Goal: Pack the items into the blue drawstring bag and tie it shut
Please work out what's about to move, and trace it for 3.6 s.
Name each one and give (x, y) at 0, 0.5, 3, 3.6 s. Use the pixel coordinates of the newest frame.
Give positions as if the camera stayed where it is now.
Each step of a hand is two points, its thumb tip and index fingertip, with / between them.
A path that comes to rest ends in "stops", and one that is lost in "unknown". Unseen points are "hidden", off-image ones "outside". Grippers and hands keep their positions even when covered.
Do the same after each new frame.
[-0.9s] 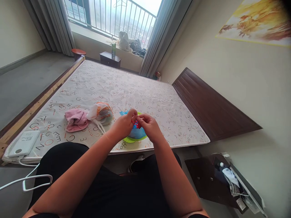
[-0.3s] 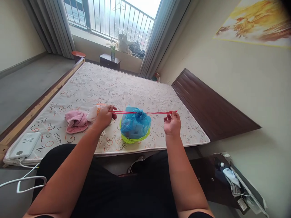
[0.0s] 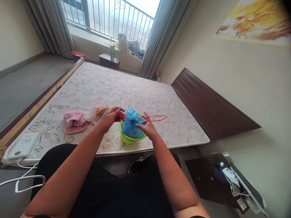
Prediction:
blue drawstring bag: (133, 125) (139, 108) (97, 128) (97, 128)
green plastic basket: (132, 137) (132, 137) (132, 137) (141, 127)
pink cloth: (75, 121) (75, 121) hidden (151, 127)
left hand: (123, 109)/(124, 112) (132, 121)/(119, 102) unknown
right hand: (137, 124)/(142, 114) (144, 91)/(143, 92) (142, 147)/(140, 147) (151, 142)/(150, 139)

